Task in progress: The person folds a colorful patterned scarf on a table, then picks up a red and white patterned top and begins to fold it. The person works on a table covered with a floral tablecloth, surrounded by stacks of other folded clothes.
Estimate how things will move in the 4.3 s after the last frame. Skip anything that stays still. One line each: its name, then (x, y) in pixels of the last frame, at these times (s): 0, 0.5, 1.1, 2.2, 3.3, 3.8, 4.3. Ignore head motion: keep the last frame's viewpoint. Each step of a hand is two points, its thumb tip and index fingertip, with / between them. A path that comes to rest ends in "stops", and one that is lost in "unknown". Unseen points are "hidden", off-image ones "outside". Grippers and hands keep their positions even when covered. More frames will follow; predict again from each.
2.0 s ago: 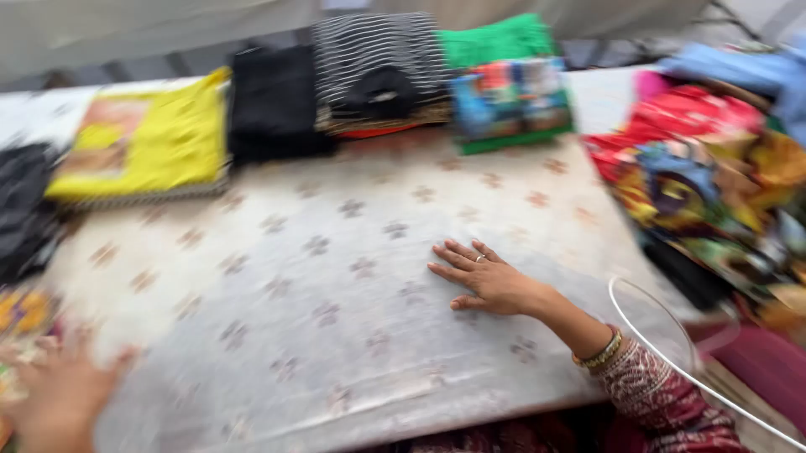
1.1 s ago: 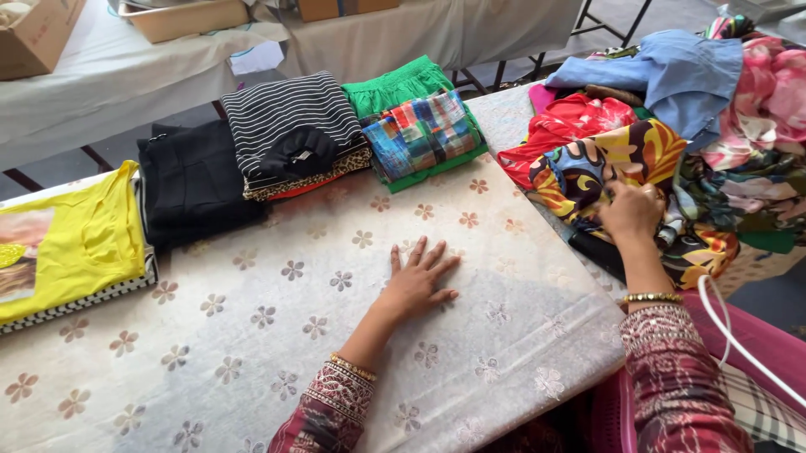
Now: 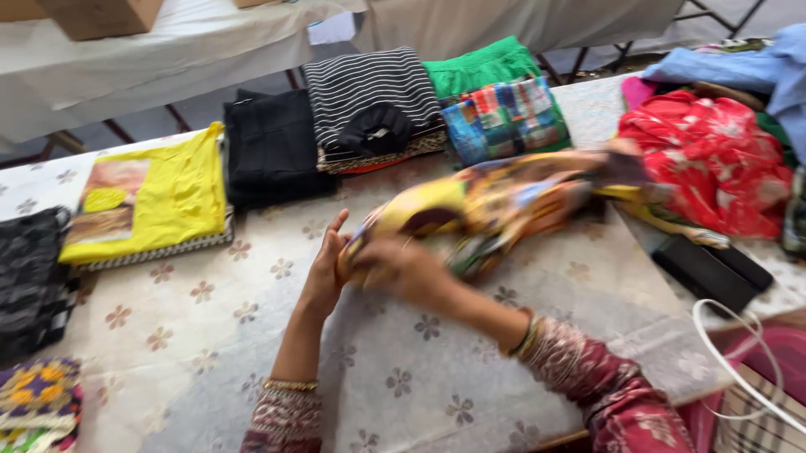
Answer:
colorful paisley patterned cloth: (485, 208) (411, 241) (418, 243) (444, 220) (374, 250) (422, 227) (612, 221)
left hand: (334, 234)/(351, 214) (307, 243)/(307, 230) (358, 232)/(357, 235) (385, 252)/(370, 206) (247, 260)/(231, 242) (249, 248)/(239, 236) (448, 278)/(442, 221)
right hand: (367, 279)/(359, 256) (472, 196)/(475, 175) (490, 201)/(481, 161) (390, 267)/(361, 251) (511, 167)/(513, 146) (658, 123)/(674, 112) (560, 133)/(583, 122)

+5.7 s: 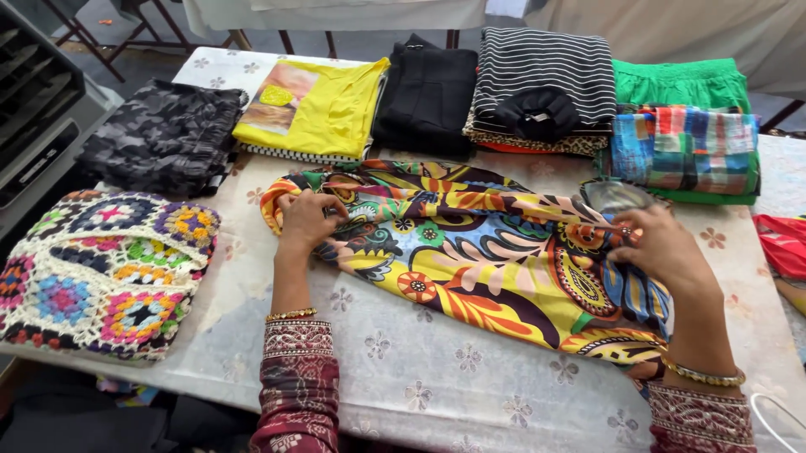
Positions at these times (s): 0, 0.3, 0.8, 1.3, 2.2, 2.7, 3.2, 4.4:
colorful paisley patterned cloth: (485, 258) (487, 250) (499, 240) (440, 265) (475, 245) (480, 250) (545, 306) (525, 222)
left hand: (342, 220)/(344, 213) (312, 208)/(305, 190) (252, 187)/(253, 176) (181, 213)/(179, 201) (301, 227)/(286, 215) (300, 279)/(310, 258) (269, 228)/(281, 208) (321, 160)/(308, 146)
right hand: (609, 254)/(619, 217) (631, 244)/(633, 227) (724, 206)/(719, 205) (616, 341)/(614, 320) (641, 324)/(636, 263) (727, 284)/(719, 252) unknown

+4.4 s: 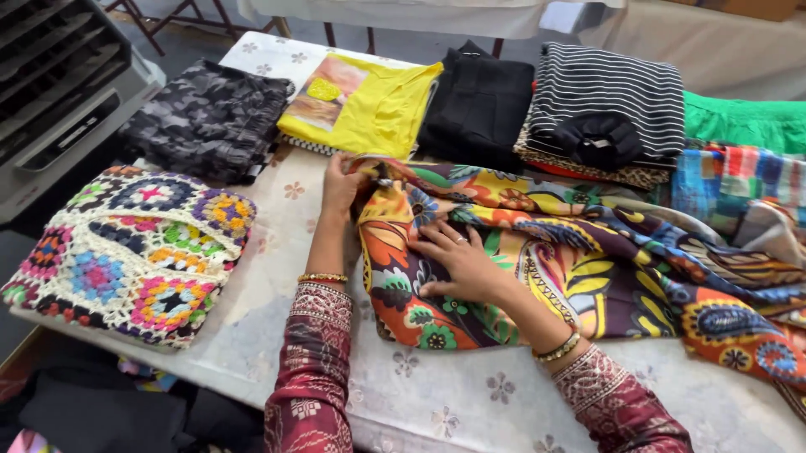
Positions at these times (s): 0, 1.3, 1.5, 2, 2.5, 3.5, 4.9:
colorful paisley patterned cloth: (579, 264) (558, 254) (552, 256) (542, 251) (519, 248) (514, 241) (519, 252)
left hand: (368, 170)/(356, 154) (315, 248)/(327, 218) (325, 246)/(314, 206) (329, 197)/(333, 194) (307, 189)/(311, 179) (359, 242)/(343, 186) (331, 196)/(298, 166)
right hand: (423, 291)/(412, 239) (446, 265)/(448, 217) (447, 260)/(440, 221) (446, 255)/(435, 228) (368, 345)/(358, 319) (391, 213)/(392, 194) (376, 367)/(361, 360)

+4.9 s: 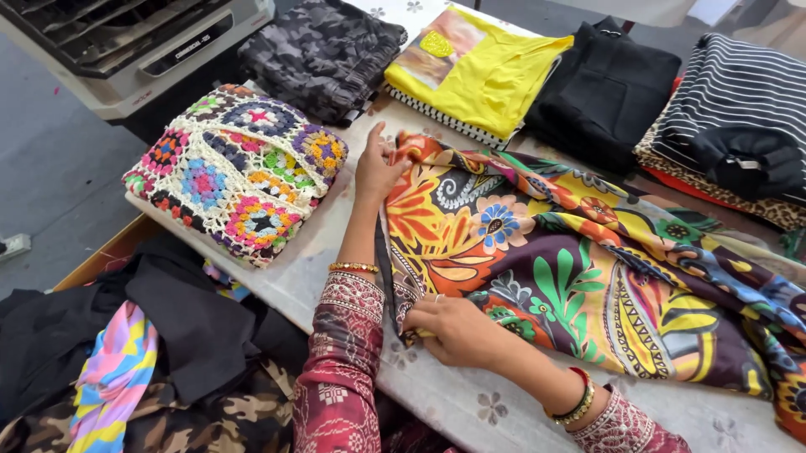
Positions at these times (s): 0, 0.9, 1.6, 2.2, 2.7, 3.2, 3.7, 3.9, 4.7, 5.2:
colorful paisley patterned cloth: (598, 264) (614, 272) (661, 289) (657, 285) (657, 286) (658, 288) (664, 287) (666, 287) (665, 286) (659, 288)
left hand: (411, 163)/(386, 127) (432, 168)/(397, 125) (475, 221)/(522, 167) (486, 223)/(498, 200) (482, 207)/(489, 203) (489, 218)/(484, 212) (508, 211)/(503, 202) (515, 214)/(506, 207) (512, 223)/(514, 215) (497, 196)/(492, 190)
right hand: (424, 337)/(411, 327) (423, 352)/(404, 344) (507, 236)/(507, 225) (502, 237)/(502, 229) (495, 237)/(500, 224) (490, 239)/(497, 228) (516, 225)/(527, 214) (525, 226)/(538, 215) (506, 235)/(532, 217) (530, 218)/(531, 215)

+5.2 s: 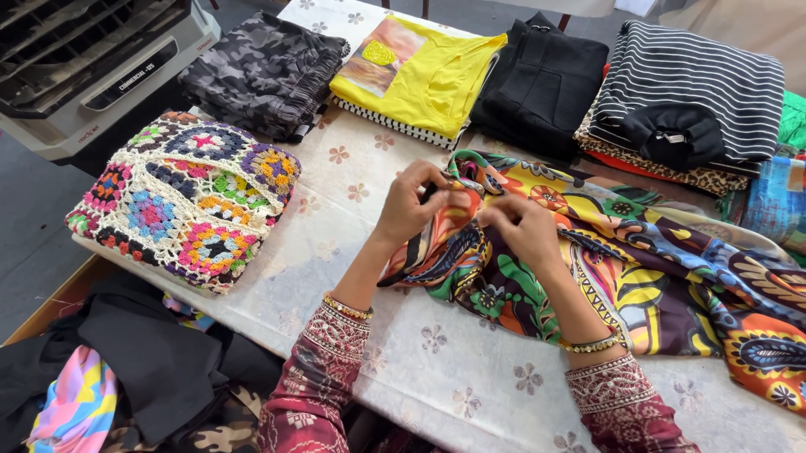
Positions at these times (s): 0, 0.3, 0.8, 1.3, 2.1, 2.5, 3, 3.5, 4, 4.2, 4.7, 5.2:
colorful paisley patterned cloth: (611, 264) (611, 264) (614, 259) (618, 261) (618, 267) (579, 253) (547, 259) (543, 256) (499, 256) (507, 255) (509, 261) (510, 262)
left hand: (450, 194)/(444, 188) (435, 182)/(430, 180) (454, 190)/(456, 180) (477, 216)/(475, 207) (329, 169)/(326, 160) (306, 157)/(290, 143) (295, 168)/(283, 152) (289, 168)/(280, 151) (275, 163)/(288, 145) (282, 164)/(289, 143) (274, 164)/(264, 151) (273, 168)/(265, 151)
right hand: (486, 212)/(486, 208) (473, 236)/(475, 228) (486, 220)/(484, 204) (496, 215)/(495, 198) (506, 233)/(499, 194) (542, 279)/(533, 253) (763, 317)/(782, 284) outside outside (699, 302)/(688, 273) (703, 265)/(705, 270) (690, 285)/(665, 268)

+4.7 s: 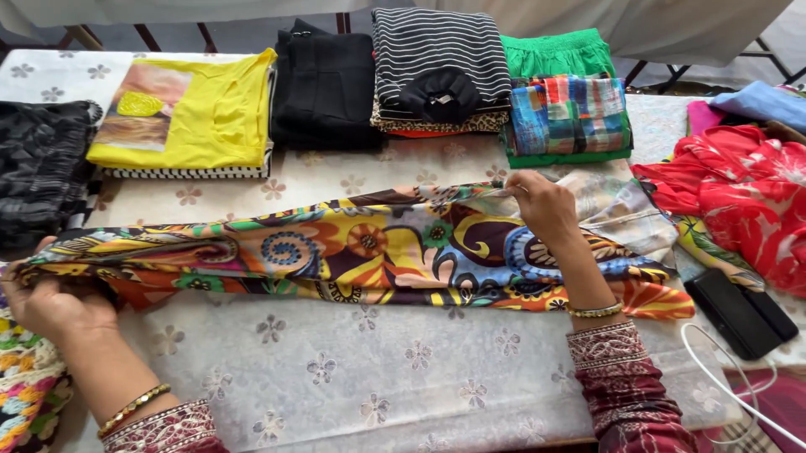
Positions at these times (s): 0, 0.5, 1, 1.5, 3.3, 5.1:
left hand: (52, 268)/(25, 258) (50, 273)/(27, 259) (58, 272)/(36, 260) (25, 281)/(41, 247) unknown
right hand: (506, 187)/(509, 190) (506, 206)/(485, 201) (620, 176)/(628, 175) (570, 196)/(554, 181) (687, 179)/(684, 178) (625, 257)/(618, 245)

